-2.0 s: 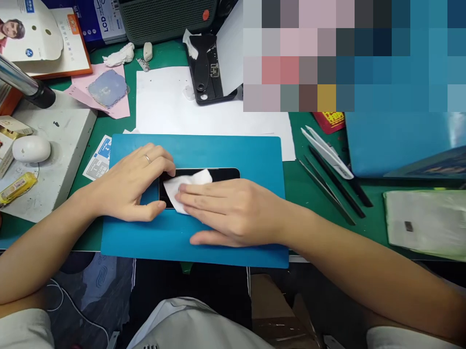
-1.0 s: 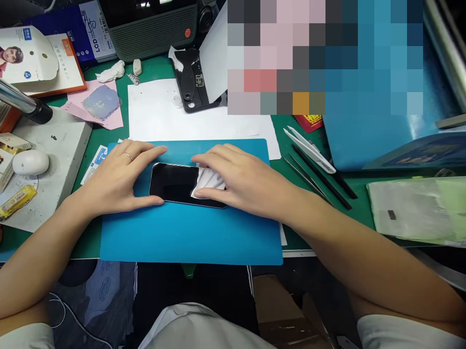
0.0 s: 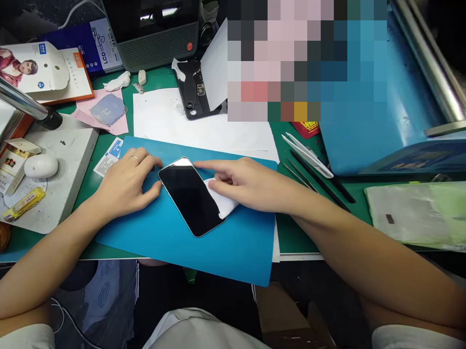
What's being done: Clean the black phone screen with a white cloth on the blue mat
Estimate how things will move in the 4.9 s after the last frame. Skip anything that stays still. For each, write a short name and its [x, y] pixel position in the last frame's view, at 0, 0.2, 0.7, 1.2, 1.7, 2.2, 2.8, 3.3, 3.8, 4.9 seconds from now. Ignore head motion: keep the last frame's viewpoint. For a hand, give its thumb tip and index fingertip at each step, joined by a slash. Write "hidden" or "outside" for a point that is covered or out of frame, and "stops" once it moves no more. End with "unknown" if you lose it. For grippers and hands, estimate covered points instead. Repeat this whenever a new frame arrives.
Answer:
black smartphone: [191, 197] [189, 202] [180, 202] [181, 196] [179, 185] [179, 185] [177, 186] [181, 187] stops
white cleaning cloth: [222, 199] [220, 209] [229, 186] [224, 159] [199, 180] [185, 183] [191, 178] [187, 173] [184, 181] [186, 176]
left hand: [160, 180]/[158, 170] [161, 176]/[157, 171] [192, 237]/[180, 173] [155, 214]/[194, 183] [160, 198]/[171, 160] [166, 201]/[162, 159] [167, 200]/[161, 167] [177, 202]/[173, 169] stops
right hand: [208, 181]/[189, 164] [205, 192]/[183, 162] [215, 168]/[192, 162] [230, 142]/[216, 121] [212, 191]/[189, 192] [195, 221]/[179, 208] [191, 198]/[190, 181] [183, 196]/[181, 182] [184, 185]/[179, 183] [191, 176]/[183, 178]

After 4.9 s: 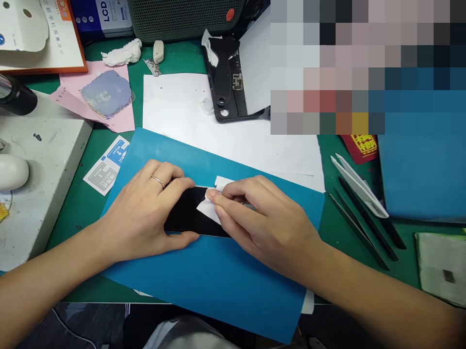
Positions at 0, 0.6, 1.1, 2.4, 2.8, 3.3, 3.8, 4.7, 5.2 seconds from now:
white cleaning cloth: [213, 202] [211, 201] [221, 200] [270, 233] [248, 231] [264, 236] [250, 232] [251, 231] [253, 228]
left hand: [194, 227]/[192, 190] [192, 225]/[192, 189] [193, 226]/[192, 187] [183, 228]/[184, 175] [184, 230]/[185, 178] [183, 227]/[184, 177] [184, 227]/[184, 177] [183, 228]/[183, 178] [183, 222]/[183, 174]
right hand: [220, 203]/[208, 203] [215, 206]/[205, 206] [226, 200]/[217, 207] [274, 247]/[252, 237] [248, 230]/[241, 232] [252, 235]/[263, 228] [241, 233]/[251, 230] [244, 234]/[257, 230] [246, 235]/[260, 234]

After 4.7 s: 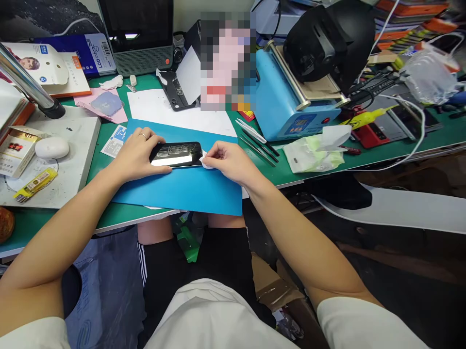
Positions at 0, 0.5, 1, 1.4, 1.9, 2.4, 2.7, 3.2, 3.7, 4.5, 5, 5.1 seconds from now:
white cleaning cloth: [205, 160] [207, 158] [209, 162] [209, 161] [207, 157] [203, 145] [187, 145] [148, 160] [187, 171] [192, 132] [181, 123] [181, 123]
left hand: [170, 170]/[164, 146] [170, 169]/[164, 144] [170, 170]/[164, 145] [170, 169]/[164, 145] [170, 169]/[164, 145] [170, 170]/[164, 145] [145, 127]/[154, 133] [126, 122]/[136, 134] [150, 137]/[148, 140] [144, 136]/[146, 135] [147, 139]/[148, 139] [152, 136]/[152, 139]
right hand: [202, 162]/[209, 159] [205, 164]/[210, 160] [206, 162]/[212, 159] [208, 162]/[211, 159] [204, 157]/[209, 157] [198, 143]/[202, 144] [181, 143]/[185, 144] [145, 157]/[149, 159] [180, 165]/[186, 169] [185, 129]/[184, 132] [169, 173]/[158, 145] [170, 171]/[159, 145]

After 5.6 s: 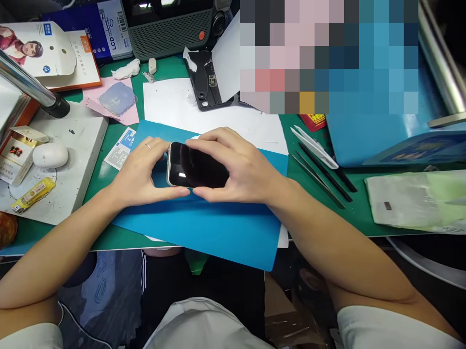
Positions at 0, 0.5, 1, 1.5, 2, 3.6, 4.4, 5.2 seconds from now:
black smartphone: [200, 168] [205, 178] [204, 188] [204, 191] [204, 191] [207, 180] [218, 196] [209, 187]
white cleaning cloth: [200, 143] [200, 143] [200, 143] [200, 143] [200, 143] [200, 143] [200, 143] [224, 145]
cracked glass screen protector: [200, 167] [206, 177] [205, 188] [205, 190] [205, 191] [258, 162] [185, 126] [185, 137]
left hand: [193, 196]/[181, 156] [201, 210]/[202, 148] [203, 226]/[206, 158] [203, 225]/[204, 166] [203, 225]/[203, 170] [200, 205]/[191, 162] [199, 217]/[201, 177] [189, 204]/[186, 168]
right hand: [193, 188]/[182, 148] [192, 203]/[183, 155] [175, 228]/[182, 164] [175, 218]/[187, 171] [176, 218]/[186, 171] [233, 183]/[253, 104] [201, 136]/[217, 68] [223, 145]/[229, 151]

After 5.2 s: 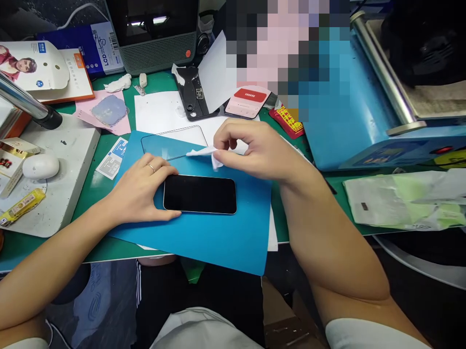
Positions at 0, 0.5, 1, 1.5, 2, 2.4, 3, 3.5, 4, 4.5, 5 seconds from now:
white cleaning cloth: [210, 155] [175, 188] [171, 189] [177, 188] [179, 196] [174, 197] [175, 185] [174, 182] [173, 194] [170, 195] [174, 182]
left hand: [180, 212]/[177, 176] [181, 220]/[170, 184] [174, 221]/[180, 179] [170, 211]/[177, 181] [170, 210]/[178, 181] [170, 208]/[178, 182] [171, 208]/[177, 181] [171, 209]/[178, 178] [165, 210]/[180, 180] [166, 209]/[177, 180] [165, 208]/[173, 183]
right hand: [210, 155]/[216, 160] [182, 216]/[172, 205] [180, 221]/[164, 204] [186, 209]/[172, 201] [180, 204]/[173, 200] [175, 205]/[171, 197] [176, 192]/[170, 188] [177, 189]/[171, 189] [177, 205]/[167, 204] [176, 199]/[168, 200] [175, 193]/[169, 193]

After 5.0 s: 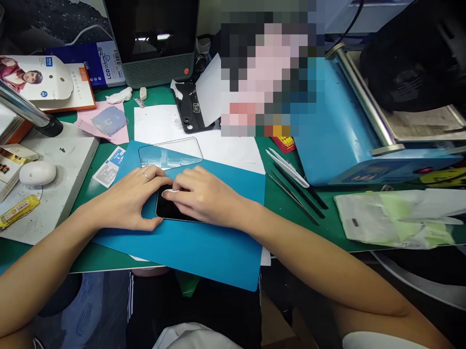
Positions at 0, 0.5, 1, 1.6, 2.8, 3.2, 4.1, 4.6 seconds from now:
white cleaning cloth: [170, 192] [171, 186] [170, 183] [207, 189] [218, 219] [217, 220] [219, 198] [213, 198]
left hand: [160, 218]/[169, 193] [161, 215]/[174, 184] [163, 216]/[175, 184] stops
right hand: [171, 203]/[165, 203] [172, 199]/[165, 198] [171, 195]/[164, 194] [214, 195]/[201, 193] [222, 224]/[207, 222] [222, 226]/[207, 221] [221, 206]/[210, 203] [217, 208]/[207, 202]

